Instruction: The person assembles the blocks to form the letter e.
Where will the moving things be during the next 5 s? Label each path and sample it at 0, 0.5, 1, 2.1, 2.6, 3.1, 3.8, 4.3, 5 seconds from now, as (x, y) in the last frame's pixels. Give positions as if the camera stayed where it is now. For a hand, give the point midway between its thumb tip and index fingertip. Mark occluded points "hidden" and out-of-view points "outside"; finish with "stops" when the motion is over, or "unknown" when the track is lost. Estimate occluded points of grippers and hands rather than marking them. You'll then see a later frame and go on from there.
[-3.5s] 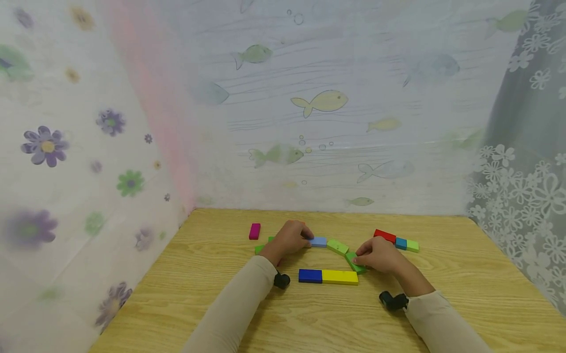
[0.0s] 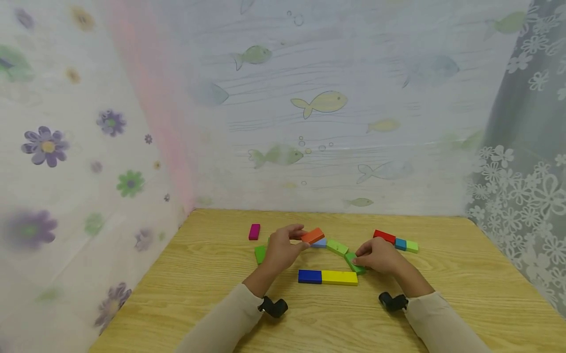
orange block: (312, 236) (305, 241) (297, 240) (294, 245) stops
left hand: (304, 234) (297, 239) (289, 237) (287, 243) (288, 243) (287, 243) (287, 243) (287, 240) (272, 231)

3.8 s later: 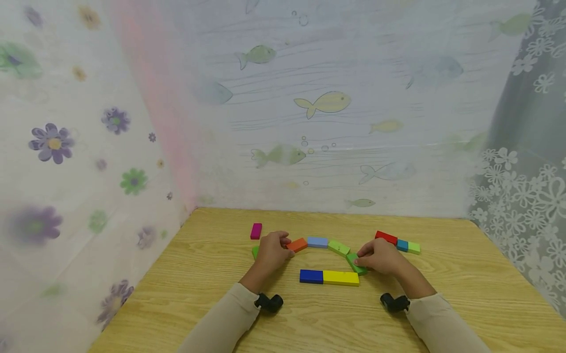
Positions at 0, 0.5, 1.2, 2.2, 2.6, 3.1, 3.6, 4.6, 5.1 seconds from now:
green rectangular block: hidden hidden (273, 240) (273, 240) (273, 240) (271, 240) (272, 241) (289, 251) (288, 260)
left hand: (289, 243) (289, 240) (274, 231) (275, 257) (275, 259) (271, 242) (268, 245) (286, 255) (284, 266)

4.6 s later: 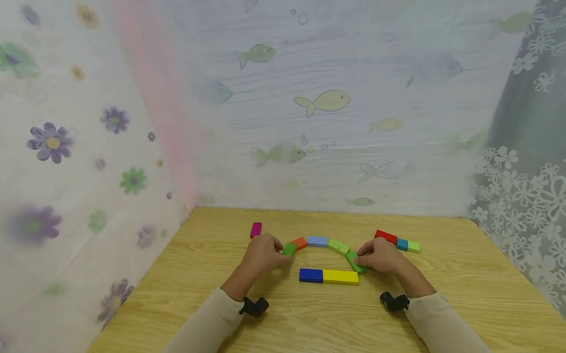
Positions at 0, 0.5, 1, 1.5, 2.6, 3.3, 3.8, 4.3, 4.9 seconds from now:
green rectangular block: (289, 251) (288, 259) (286, 260) stops
left hand: (286, 254) (284, 265) (281, 266) (285, 250) (288, 252) (289, 255) (286, 249) (275, 249) (271, 256)

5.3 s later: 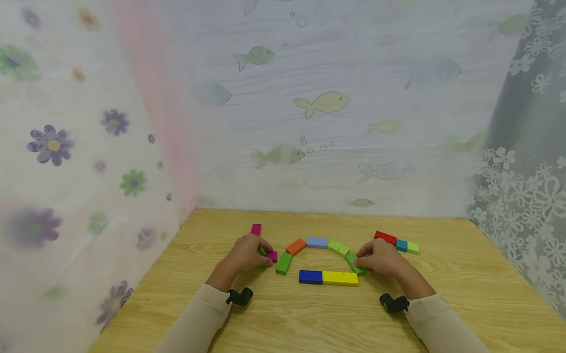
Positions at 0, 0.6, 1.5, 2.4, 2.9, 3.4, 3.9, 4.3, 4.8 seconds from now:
small magenta cube: (272, 256) (273, 254) (289, 262) (294, 269) (293, 273) stops
left hand: (271, 258) (272, 254) (288, 264) (292, 272) (293, 275) (292, 277) (292, 277) (285, 260) (264, 246)

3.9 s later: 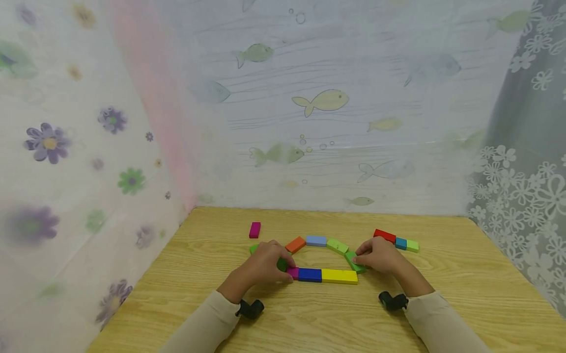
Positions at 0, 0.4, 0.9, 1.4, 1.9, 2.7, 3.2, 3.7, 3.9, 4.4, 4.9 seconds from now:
green rectangular block: (253, 249) (253, 249) (253, 249) (257, 253) (257, 253) (264, 265) (268, 278) (276, 284) (279, 284) stops
left hand: (292, 275) (285, 259) (263, 245) (258, 252) (257, 252) (264, 267) (268, 280) (275, 286) stops

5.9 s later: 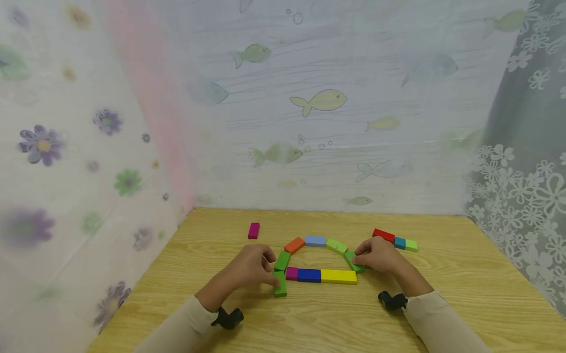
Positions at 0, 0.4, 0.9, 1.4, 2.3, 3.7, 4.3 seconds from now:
long magenta block: (254, 230) (254, 230) (254, 230) (255, 228) (263, 229) (293, 302) (291, 311)
left hand: (275, 274) (268, 254) (256, 232) (253, 236) (259, 235) (286, 297) (285, 307)

